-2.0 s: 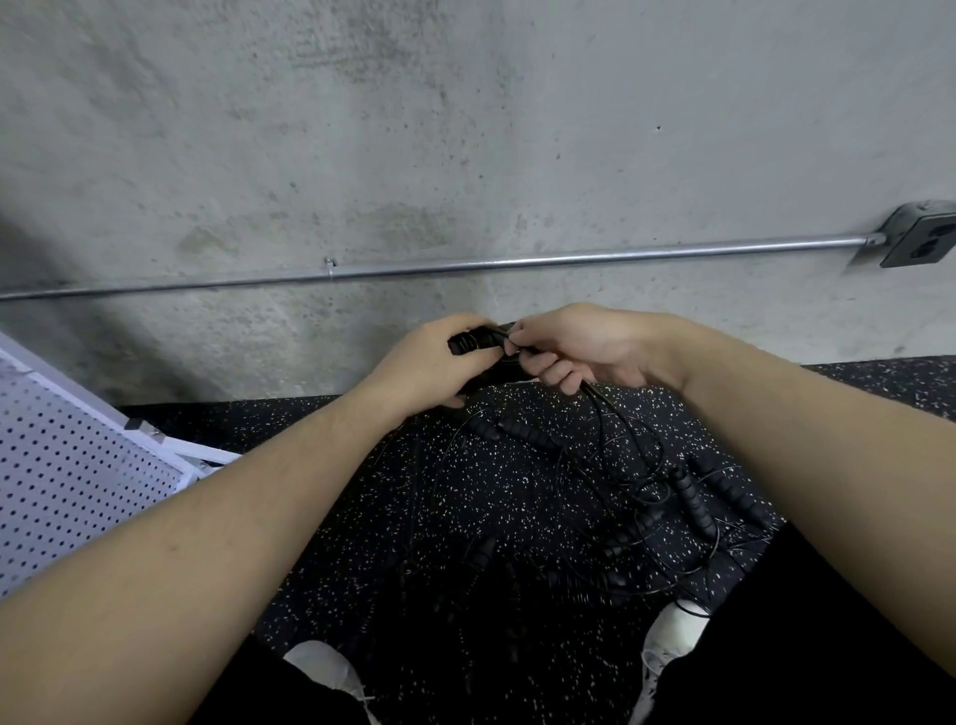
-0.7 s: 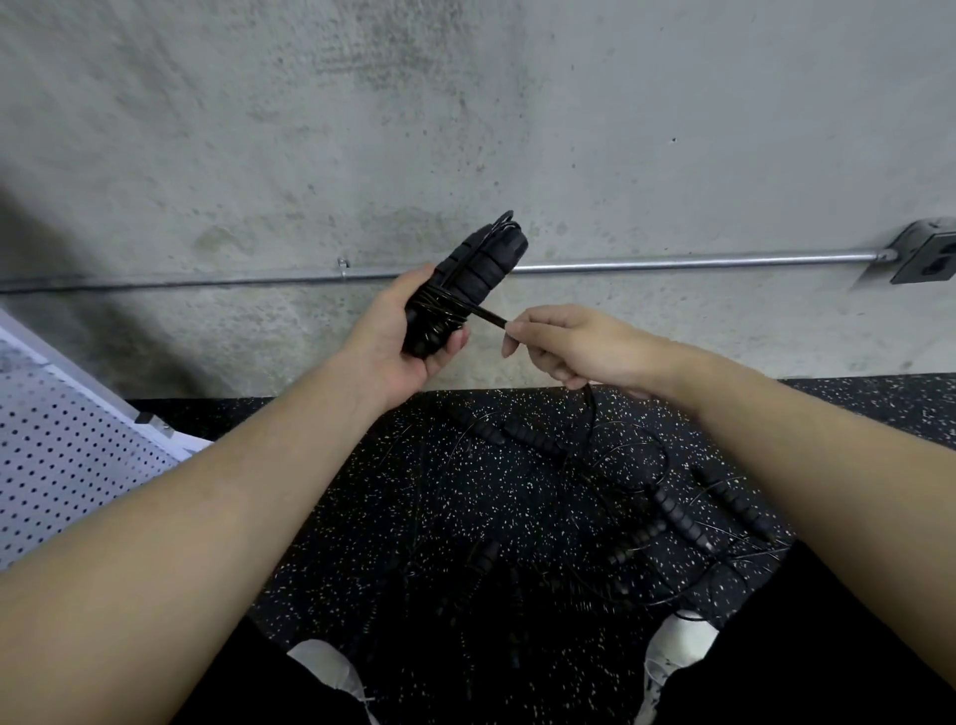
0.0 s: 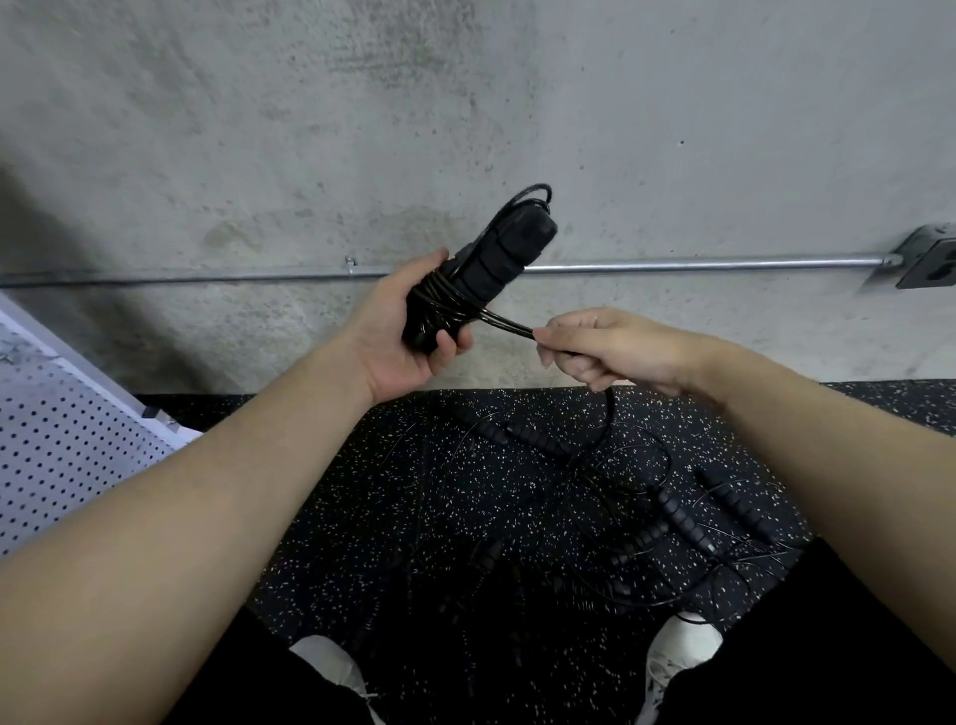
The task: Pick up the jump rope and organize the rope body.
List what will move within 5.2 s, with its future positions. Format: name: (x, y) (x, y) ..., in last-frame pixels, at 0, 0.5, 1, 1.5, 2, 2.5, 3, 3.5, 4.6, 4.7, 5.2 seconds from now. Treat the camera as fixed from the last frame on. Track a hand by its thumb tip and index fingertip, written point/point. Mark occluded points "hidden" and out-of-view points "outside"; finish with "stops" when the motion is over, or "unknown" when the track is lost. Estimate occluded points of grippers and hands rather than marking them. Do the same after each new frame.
black jump rope with foam handles: (472, 281) (527, 415) (519, 388) (502, 339) (506, 305) (509, 327) (498, 310) (474, 293) (527, 389) (519, 382) (498, 370)
left hand: (457, 258)/(479, 295) (531, 383)/(513, 376) (529, 374)/(528, 354) (505, 309)/(507, 301) (486, 283)/(513, 306) (520, 301)/(524, 316) (503, 286)/(510, 298) (472, 273)/(507, 296) (541, 411)/(537, 382) (537, 397)/(518, 379) (524, 345)/(500, 351)
right hand: (532, 336)/(548, 368) (532, 360)/(556, 371) (519, 328)/(523, 356) (525, 309)/(530, 347) (511, 295)/(514, 313) (522, 292)/(532, 339) (526, 297)/(531, 345) (546, 312)/(574, 351) (528, 358)/(535, 379) (527, 353)/(516, 359) (522, 323)/(531, 362)

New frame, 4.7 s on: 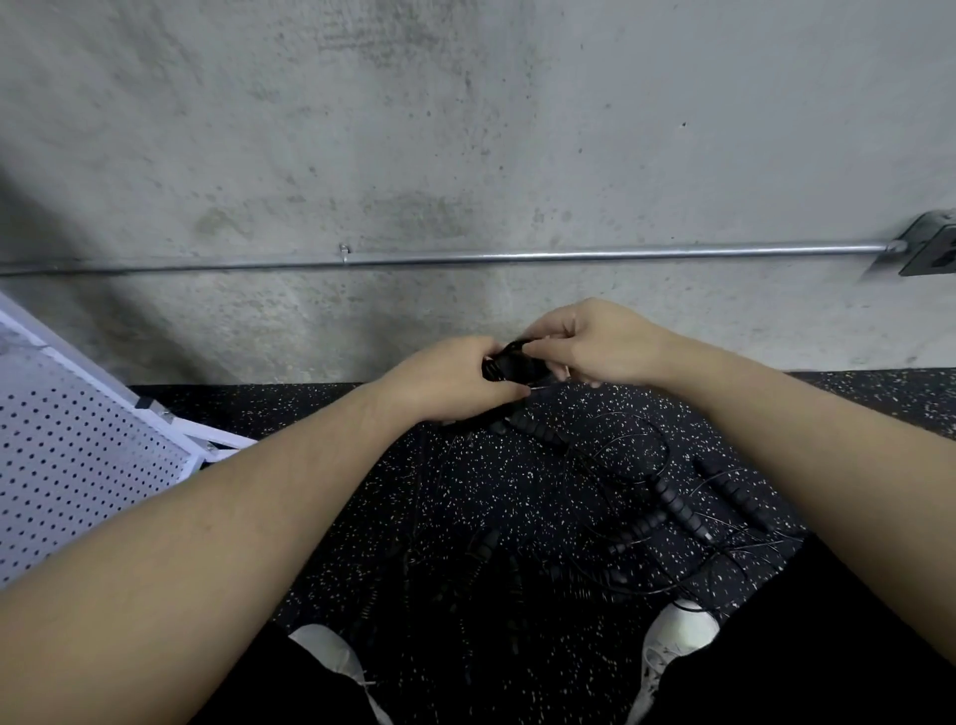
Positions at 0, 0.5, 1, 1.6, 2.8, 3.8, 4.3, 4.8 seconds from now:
black jump rope with foam handles: (515, 371) (493, 358) (493, 333) (468, 302) (502, 354) (471, 313) (467, 304) (489, 338)
left hand: (533, 386)/(515, 369) (521, 333)/(496, 339) (491, 274)/(516, 336) (461, 269)/(501, 294) (528, 353)/(504, 348) (476, 259)/(499, 309) (464, 265)/(501, 293) (507, 285)/(532, 346)
right hand: (524, 342)/(512, 348) (518, 311)/(527, 350) (517, 315)/(543, 356) (550, 320)/(591, 348) (520, 337)/(516, 338) (532, 312)/(552, 353) (544, 298)/(577, 339) (557, 327)/(572, 330)

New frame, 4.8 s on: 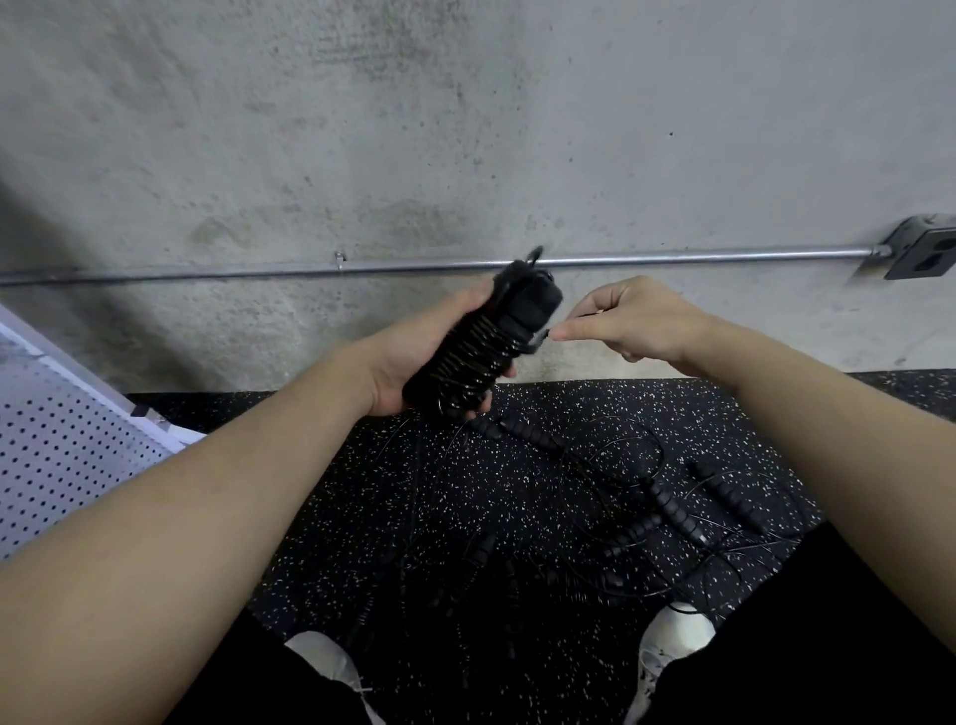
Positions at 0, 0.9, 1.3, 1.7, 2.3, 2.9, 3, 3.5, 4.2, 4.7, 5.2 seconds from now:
black jump rope with foam handles: (481, 344) (520, 381) (508, 352) (511, 332) (518, 336) (509, 344) (507, 346) (519, 353) (507, 343) (514, 353) (502, 374)
left hand: (498, 292)/(523, 351) (542, 398)/(537, 343) (534, 351)/(518, 319) (528, 339)/(523, 296) (532, 350)/(532, 293) (513, 321)/(519, 287) (512, 316)/(522, 284) (535, 328)/(536, 284) (514, 380)/(490, 302) (538, 371)/(508, 299) (519, 389)/(504, 345)
right hand: (548, 332)/(563, 335) (504, 324)/(508, 338) (515, 321)/(493, 322) (535, 301)/(548, 277) (540, 319)/(552, 314) (544, 300)/(533, 309) (539, 299)/(534, 301) (541, 306)/(536, 281) (535, 308)/(522, 292) (552, 302)/(541, 278) (523, 327)/(511, 312)

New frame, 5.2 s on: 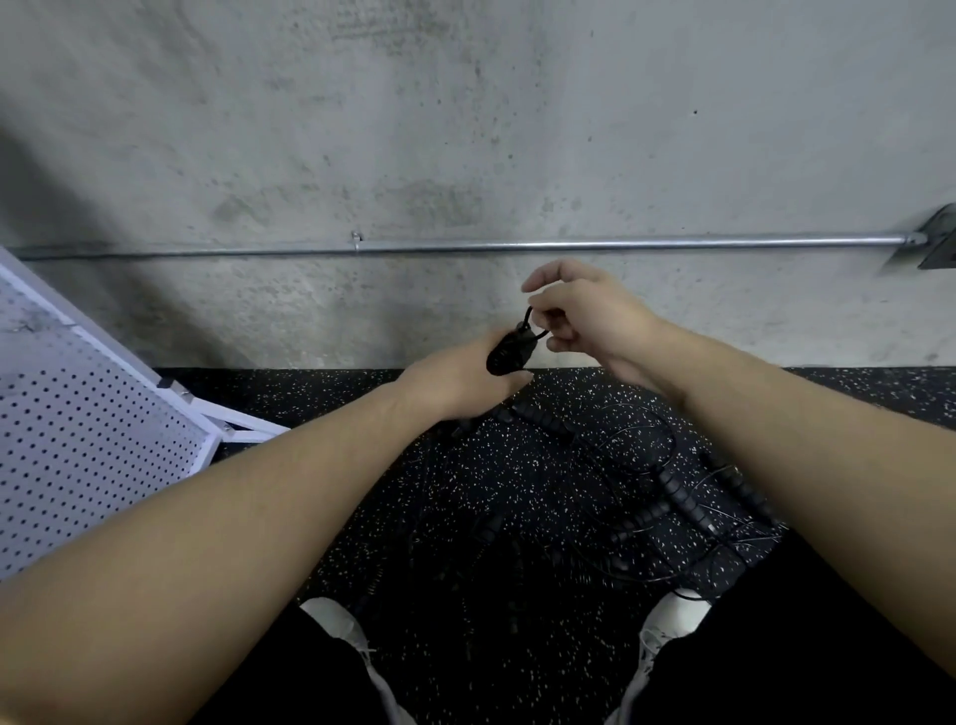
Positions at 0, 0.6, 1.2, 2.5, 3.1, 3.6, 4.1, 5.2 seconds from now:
black jump rope with foam handles: (511, 353) (404, 398) (353, 441) (359, 517) (359, 517) hidden hidden hidden
black jump rope with foam handles: (492, 407) (492, 407) hidden (412, 406) (476, 320) (503, 343) (571, 306) (561, 323)
left hand: (529, 370)/(515, 325) (437, 421)/(410, 399) (380, 452)/(358, 414) (397, 427)/(399, 434) (430, 303)/(433, 321) (467, 249)/(474, 265) (557, 304)/(570, 343) (579, 279)/(580, 311)
right hand: (534, 306)/(522, 291) (477, 369)/(472, 364) (401, 461)/(407, 464) (411, 385)/(413, 391) (498, 350)/(503, 350) (477, 354)/(481, 380) (580, 230)/(576, 252) (574, 234)/(573, 259)

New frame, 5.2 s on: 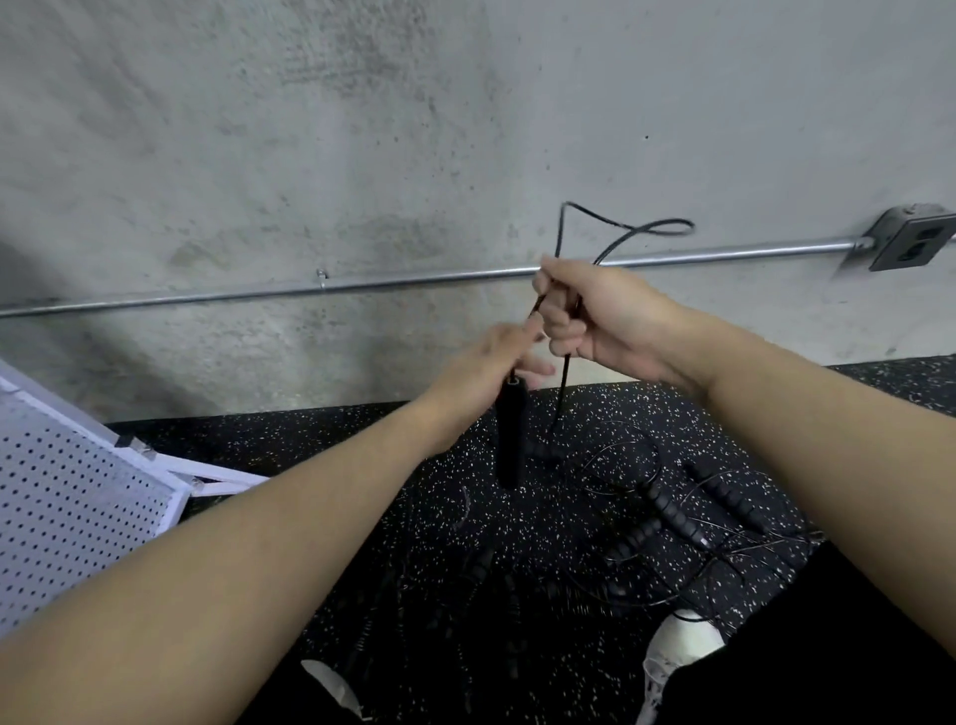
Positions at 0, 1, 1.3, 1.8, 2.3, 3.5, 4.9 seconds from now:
black jump rope with foam handles: (535, 351) (466, 387) (422, 412) (464, 354) (409, 351) (465, 408) (501, 373)
left hand: (548, 311)/(552, 339) (465, 308)/(463, 335) (448, 340)/(417, 298) (484, 334)/(484, 356) (410, 324)/(416, 335) (519, 307)/(530, 288) (536, 316)/(542, 333)
right hand: (539, 265)/(540, 291) (529, 378)/(521, 407) (543, 347)/(539, 375) (492, 336)/(493, 364) (543, 330)/(556, 370) (599, 356)/(587, 386) (594, 386)/(605, 382)

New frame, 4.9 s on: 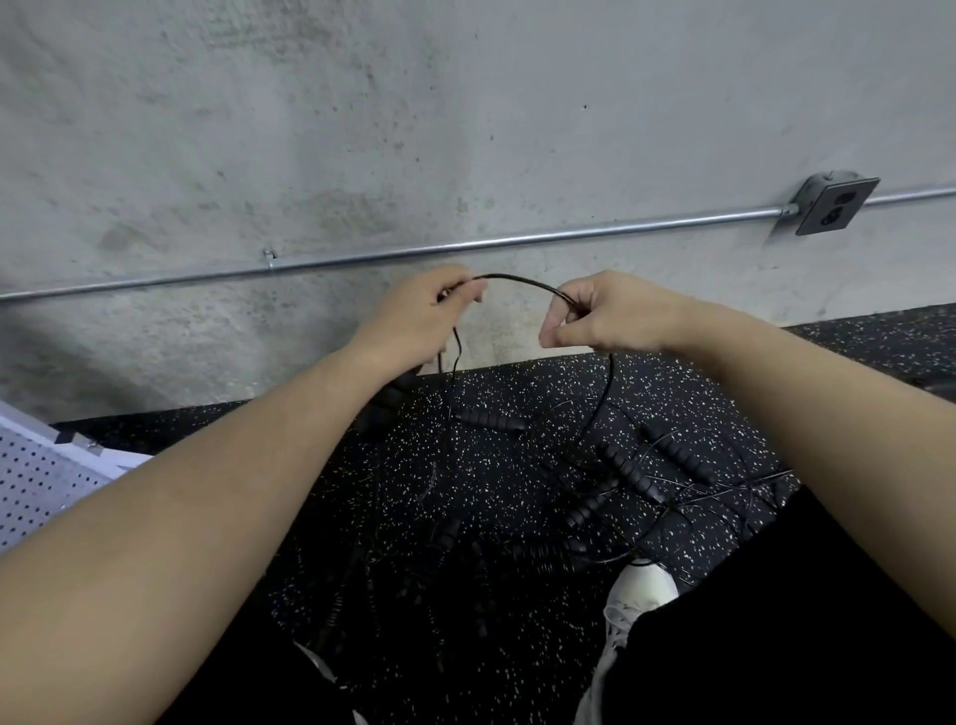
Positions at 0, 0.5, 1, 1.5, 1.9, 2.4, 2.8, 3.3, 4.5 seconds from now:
black jump rope with foam handles: (448, 336) (406, 380) (459, 342) (464, 341) (486, 388) (509, 365) (574, 413) (634, 432) (655, 454)
left hand: (479, 279)/(487, 296) (462, 321)/(459, 304) (486, 292)/(498, 307) (491, 339)/(493, 322) (559, 321)/(556, 346) (527, 284)/(529, 279) (655, 370)/(658, 363) (698, 351)/(704, 382) (716, 388)/(719, 419)
right hand: (538, 345)/(548, 340) (551, 333)/(560, 331) (527, 321)/(539, 351) (567, 309)/(561, 330) (570, 333)/(583, 360) (661, 337)/(656, 371) (689, 305)/(681, 321) (689, 304)/(680, 310) (743, 299)/(713, 313)

